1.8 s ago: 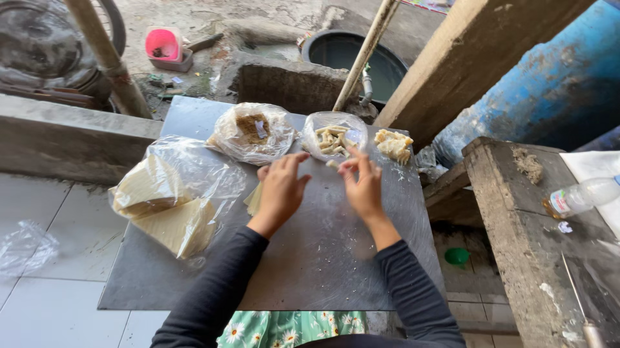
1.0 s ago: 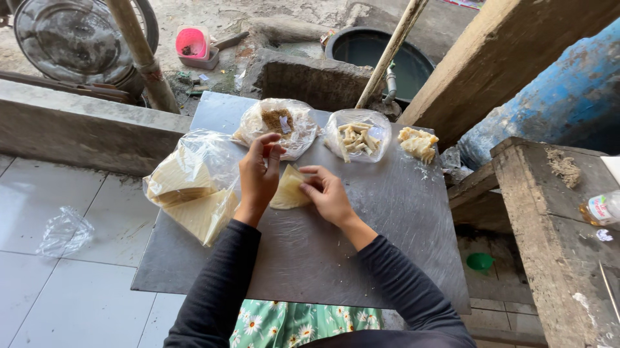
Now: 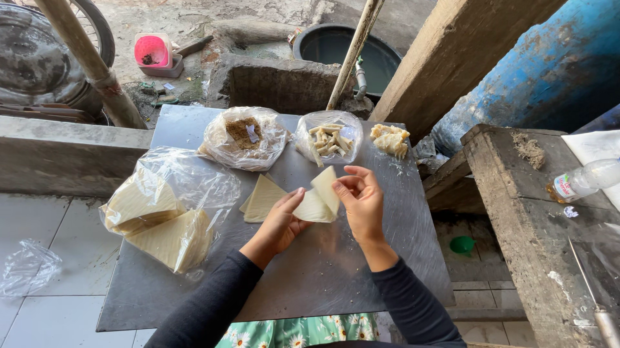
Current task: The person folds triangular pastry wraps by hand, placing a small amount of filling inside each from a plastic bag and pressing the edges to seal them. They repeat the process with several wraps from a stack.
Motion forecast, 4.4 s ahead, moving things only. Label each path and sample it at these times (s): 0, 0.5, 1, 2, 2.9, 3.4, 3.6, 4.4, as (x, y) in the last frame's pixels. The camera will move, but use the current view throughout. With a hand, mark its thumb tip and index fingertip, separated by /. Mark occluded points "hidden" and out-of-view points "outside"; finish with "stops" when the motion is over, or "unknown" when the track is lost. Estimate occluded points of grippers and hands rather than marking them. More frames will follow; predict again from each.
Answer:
triangular pastry wrapper: (326, 188) (314, 197) (332, 178) (331, 213) (328, 215) (326, 214) (325, 214) (318, 217)
small bunch of pastry wrappers: (312, 207) (303, 202) (300, 199) hidden hidden hidden hidden hidden
left hand: (300, 190)/(311, 189) (288, 183)/(309, 186) (295, 196)/(291, 175) (318, 224)/(310, 195) (311, 222)/(308, 195) stops
right hand: (335, 185)/(345, 170) (308, 206)/(309, 190) (351, 173)/(358, 160) (410, 168)/(406, 151) (351, 205)/(329, 196) (345, 204)/(326, 193) (342, 202)/(325, 191) (344, 169)/(330, 161)

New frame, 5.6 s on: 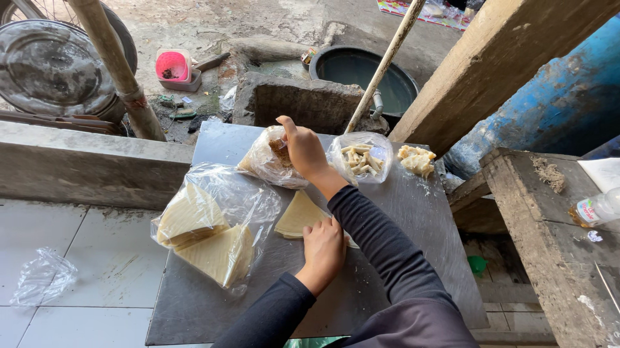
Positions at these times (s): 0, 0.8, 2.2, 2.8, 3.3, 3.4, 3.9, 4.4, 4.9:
triangular pastry wrapper: (351, 241) (351, 241) (351, 241) (351, 241) (351, 241) (351, 241) (351, 241) (351, 241) (370, 233)
small white filling scoop: (282, 143) (292, 147) hidden (380, 226) (288, 147) (285, 152) (287, 157) stops
left hand: (345, 239)/(336, 223) (345, 236)/(341, 213) (336, 235)/(337, 212) (341, 238)/(335, 212) (340, 238)/(333, 211) (340, 238)/(332, 211) (339, 239)/(334, 210) (343, 238)/(334, 210) (361, 237)/(364, 213)
right hand: (287, 135)/(281, 118) (298, 148)/(306, 123) (369, 232)/(358, 216) (386, 222)/(373, 207) (288, 146)/(295, 125) (289, 143)/(290, 123) (383, 227)/(389, 206) (378, 238)/(381, 217) (374, 240)/(380, 214)

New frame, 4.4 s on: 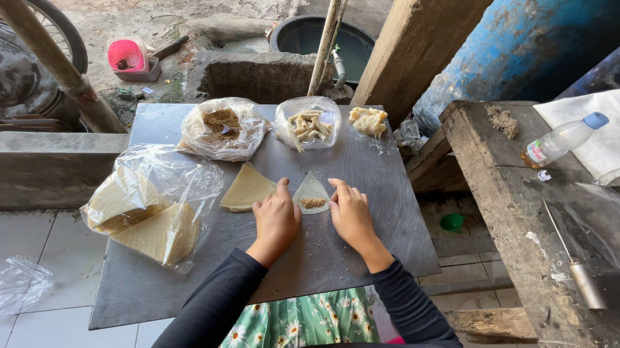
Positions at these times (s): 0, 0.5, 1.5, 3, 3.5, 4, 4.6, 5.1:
left hand: (296, 206)/(284, 179) (309, 201)/(309, 178) (310, 213)/(314, 184) (313, 205)/(315, 186) (310, 198)/(299, 171) (310, 194)/(308, 175) stops
right hand: (331, 202)/(331, 181) (325, 204)/(327, 178) (321, 202)/(322, 175) (320, 205)/(320, 174) (318, 198)/(323, 168) (319, 195)/(322, 171) (320, 193)/(321, 168) (318, 190)/(319, 165)

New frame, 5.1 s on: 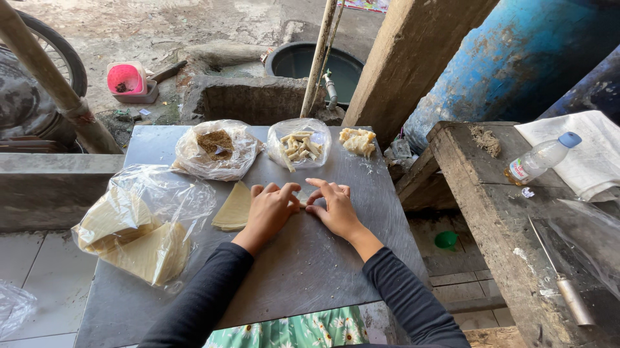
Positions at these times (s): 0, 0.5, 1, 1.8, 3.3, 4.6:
triangular pastry wrapper: (302, 201) (302, 192) (299, 184) (298, 181) hidden hidden
triangular pastry wrapper: hidden hidden hidden hidden (301, 196) (301, 214)
left hand: (298, 205)/(298, 188) (297, 191)/(296, 181) (294, 176)/(284, 167) (298, 146)/(295, 131) (294, 199)/(297, 186) (295, 221)/(293, 202)
right hand: (309, 204)/(309, 179) (308, 193)/(307, 173) (304, 173)/(309, 158) (305, 183)/(305, 159) (339, 164)/(344, 150) (319, 207)/(300, 194)

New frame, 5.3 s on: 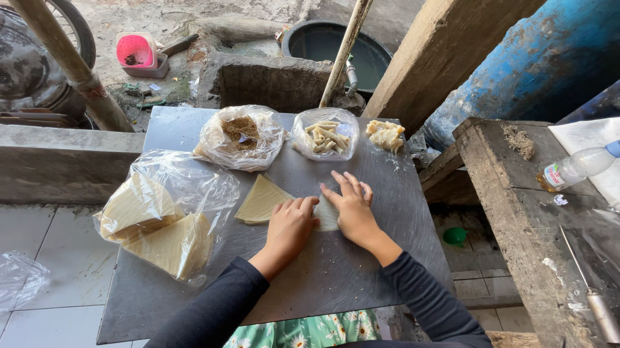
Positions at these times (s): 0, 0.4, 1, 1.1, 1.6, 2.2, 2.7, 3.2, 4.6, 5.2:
small white filling scoop: (243, 138) (243, 138) (243, 138) (243, 138) (245, 137) (239, 130) (255, 128) (314, 184) hidden (244, 128)
left hand: (316, 220)/(316, 200) (316, 220)/(315, 201) (316, 220)/(316, 200) (314, 217)/(316, 201) (318, 221)/(310, 204) (318, 224)/(308, 217) (318, 226)/(313, 201) (316, 229)/(311, 201) (316, 224)/(315, 198) (322, 223)/(317, 195)
right hand: (344, 209)/(321, 189) (339, 199)/(326, 188) (348, 199)/(342, 192) (356, 187)/(340, 170) (251, 140)/(240, 107) (239, 131)/(238, 102) (258, 131)/(270, 101) (322, 189)/(336, 159) (347, 209)/(334, 195) (253, 124)/(257, 100)

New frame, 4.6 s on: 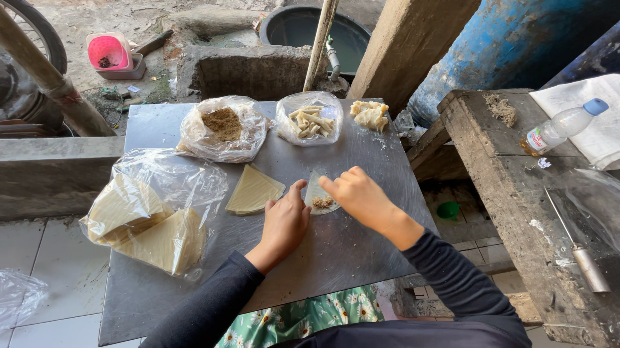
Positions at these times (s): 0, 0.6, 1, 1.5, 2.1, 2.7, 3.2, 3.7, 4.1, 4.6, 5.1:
left hand: (307, 209)/(304, 183) (312, 207)/(305, 180) (315, 209)/(311, 179) (316, 212)/(314, 180) (316, 211)/(317, 181) (318, 213)/(325, 186) (319, 207)/(319, 183) (315, 197)/(306, 171) (316, 198)/(320, 179) (324, 198)/(303, 179) (316, 196)/(316, 177)
right hand: (336, 190)/(322, 178) (234, 115)/(236, 90) (318, 151)/(321, 132) (339, 199)/(340, 179) (326, 205)/(327, 181) (325, 200)/(320, 172) (330, 208)/(328, 172) (323, 201)/(315, 164) (327, 198)/(323, 165) (327, 197)/(328, 166) (327, 197)/(322, 168)

